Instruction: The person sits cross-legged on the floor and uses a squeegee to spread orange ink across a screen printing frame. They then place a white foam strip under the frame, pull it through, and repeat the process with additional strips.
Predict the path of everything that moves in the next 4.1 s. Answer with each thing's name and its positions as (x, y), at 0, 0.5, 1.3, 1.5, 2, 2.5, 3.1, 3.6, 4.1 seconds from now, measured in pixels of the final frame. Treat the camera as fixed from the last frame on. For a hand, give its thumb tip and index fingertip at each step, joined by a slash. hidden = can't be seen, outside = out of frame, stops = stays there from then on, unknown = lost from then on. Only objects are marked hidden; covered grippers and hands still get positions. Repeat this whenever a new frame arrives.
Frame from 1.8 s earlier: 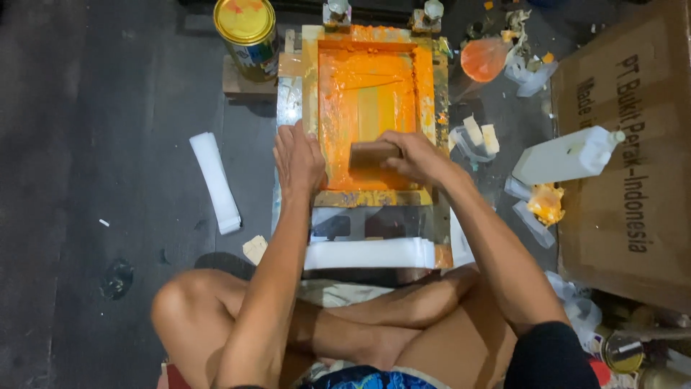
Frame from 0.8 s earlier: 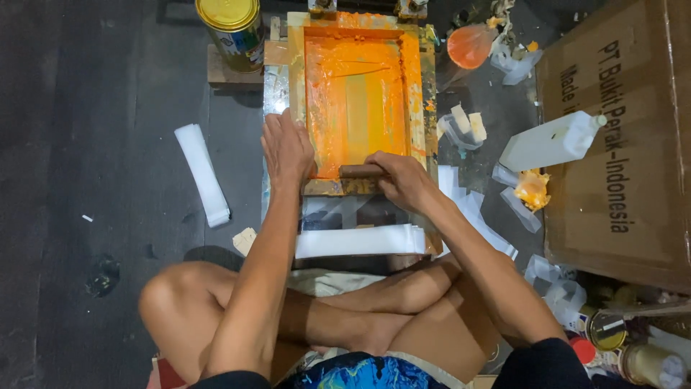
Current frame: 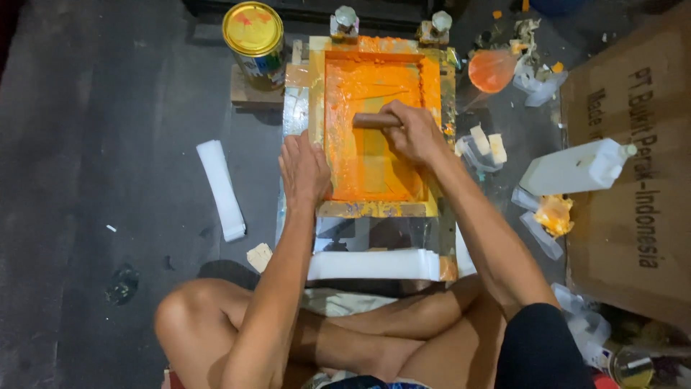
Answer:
wooden squeegee: (378, 121) (380, 204) (377, 111) (378, 165) (381, 193) (381, 102) (382, 213) (381, 116) (377, 193)
right hand: (392, 130)/(381, 119) (401, 210)/(384, 193) (389, 122)/(379, 107) (391, 170)/(377, 156) (395, 201)/(379, 187) (386, 111)/(380, 97) (403, 224)/(384, 204) (389, 125)/(378, 113) (397, 201)/(375, 185)

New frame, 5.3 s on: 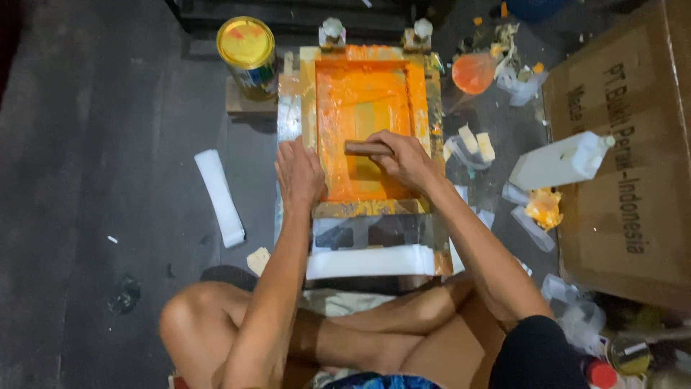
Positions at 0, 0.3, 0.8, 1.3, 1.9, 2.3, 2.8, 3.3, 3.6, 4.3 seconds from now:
wooden squeegee: (368, 149) (374, 200) (375, 144) (372, 159) (375, 207) (369, 138) (370, 171) (372, 195) (374, 136) (374, 190)
right hand: (379, 157)/(367, 145) (391, 206)/(373, 191) (391, 149)/(372, 136) (388, 165)/(368, 151) (396, 211)/(373, 197) (385, 146)/(366, 133) (385, 172)/(366, 163) (387, 199)/(366, 189) (387, 147)/(369, 133) (388, 193)/(370, 182)

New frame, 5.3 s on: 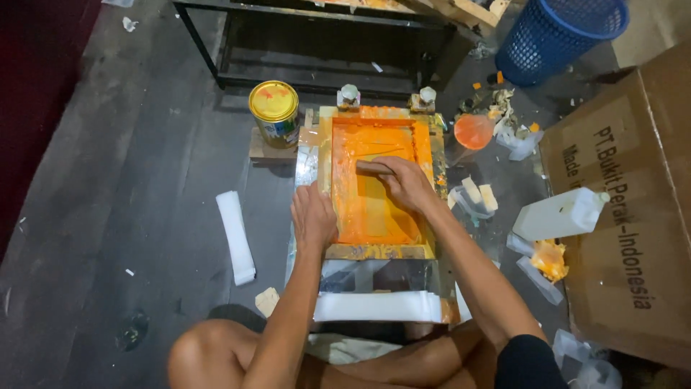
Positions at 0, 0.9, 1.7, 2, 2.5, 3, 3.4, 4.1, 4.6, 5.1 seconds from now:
wooden squeegee: (377, 169) (382, 238) (375, 167) (380, 203) (384, 237) (377, 164) (380, 209) (383, 227) (374, 175) (381, 232)
right hand: (382, 174)/(369, 164) (396, 243)/(377, 231) (383, 173)/(369, 163) (394, 210)/(375, 198) (400, 240)/(380, 231) (379, 173)/(368, 160) (391, 211)/(376, 204) (397, 230)/(375, 222) (383, 180)/(370, 170) (393, 234)/(377, 225)

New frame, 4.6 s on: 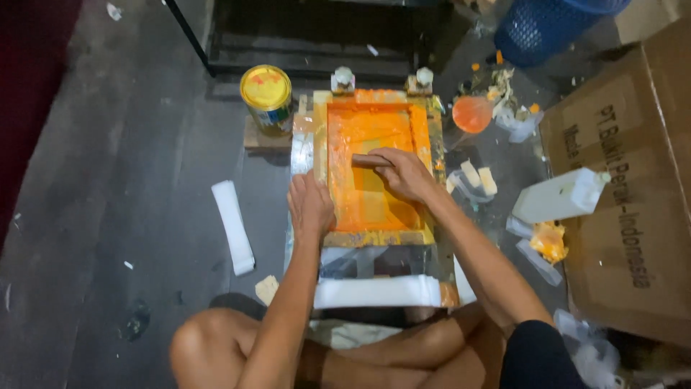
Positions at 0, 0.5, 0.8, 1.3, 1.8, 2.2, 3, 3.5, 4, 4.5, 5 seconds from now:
wooden squeegee: (374, 161) (382, 219) (381, 218) (377, 142) (383, 212) (384, 217) (429, 200) (432, 206) stops
orange-inked screen printing frame: (371, 165) (371, 165) (371, 165) (371, 165) (371, 165) (371, 165) (371, 165) (378, 177) stops
left hand: (322, 182)/(317, 174) (321, 175)/(314, 165) (321, 173)/(315, 164) (324, 178)/(318, 169) (324, 175)/(318, 165) (322, 171)/(316, 162) (319, 195)/(316, 183) (320, 229)/(314, 213) (346, 252)/(318, 213) stops
right hand: (383, 167)/(369, 156) (394, 221)/(377, 212) (391, 221)/(376, 211) (382, 149)/(367, 138) (397, 211)/(377, 205) (396, 224)/(376, 211) (428, 207)/(445, 190) (426, 218)/(451, 203) (433, 216)/(447, 207) (436, 216)/(451, 208) (436, 220)/(450, 212)

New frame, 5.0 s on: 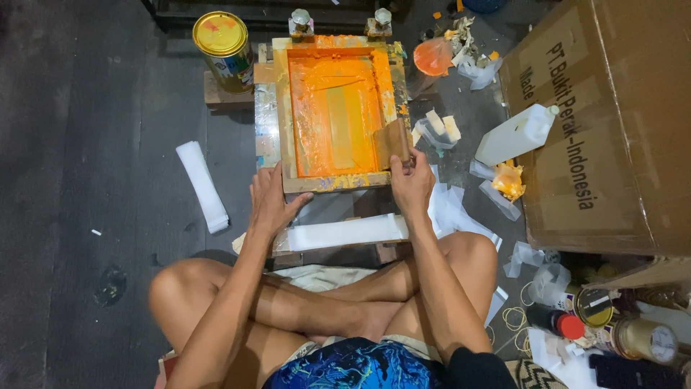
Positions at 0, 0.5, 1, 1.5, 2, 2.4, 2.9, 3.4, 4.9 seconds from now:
orange-inked screen printing frame: (336, 112) (335, 112) (336, 112) (335, 113) (336, 114) (336, 114) (337, 114) (338, 104) (344, 89)
left hand: (312, 195)/(284, 159) (312, 193)/(285, 159) (313, 194)/(286, 159) (313, 193)/(287, 159) (313, 193)/(287, 159) (313, 194)/(286, 159) (311, 195)/(287, 159) (303, 184)/(282, 153) (301, 162)/(276, 139)
right hand: (393, 157)/(407, 150) (392, 158)/(407, 151) (392, 160)/(406, 153) (393, 161)/(406, 154) (392, 160)/(405, 154) (392, 160)/(406, 154) (392, 161)/(408, 154) (375, 200)/(378, 195) (414, 194)/(401, 207)

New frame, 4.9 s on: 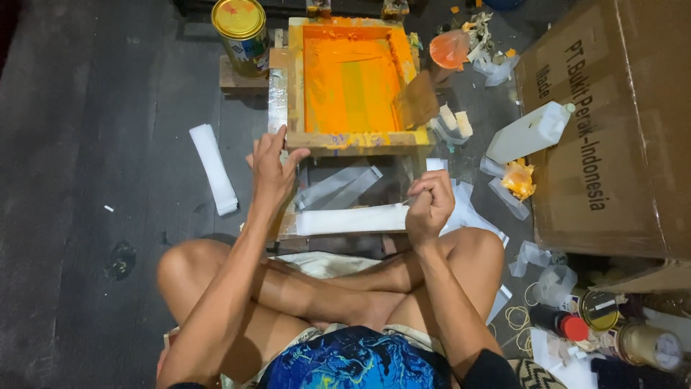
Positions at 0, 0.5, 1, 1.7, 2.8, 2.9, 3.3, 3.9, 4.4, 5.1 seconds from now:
orange-inked screen printing frame: (355, 82) (348, 101) (349, 94) stops
translucent white strip: hidden (386, 235) (375, 232) (333, 217) (190, 168) (197, 162) stops
left hand: (312, 151)/(288, 127) (313, 176)/(293, 151) (333, 170)/(327, 153) (355, 192)/(357, 196) (127, 153)/(118, 153) (142, 160)/(142, 165) (167, 158)/(176, 166) (177, 160)/(176, 165) (176, 161)/(172, 164) (300, 230)/(297, 209)
right hand: (424, 186)/(411, 198) (435, 181)/(421, 193) (417, 176)/(401, 190) (370, 186)/(376, 158) (203, 189)/(200, 188) (195, 176)/(194, 179) (211, 177)/(213, 178) (205, 191)/(207, 175) (193, 178)/(195, 164) (345, 233)/(349, 203)

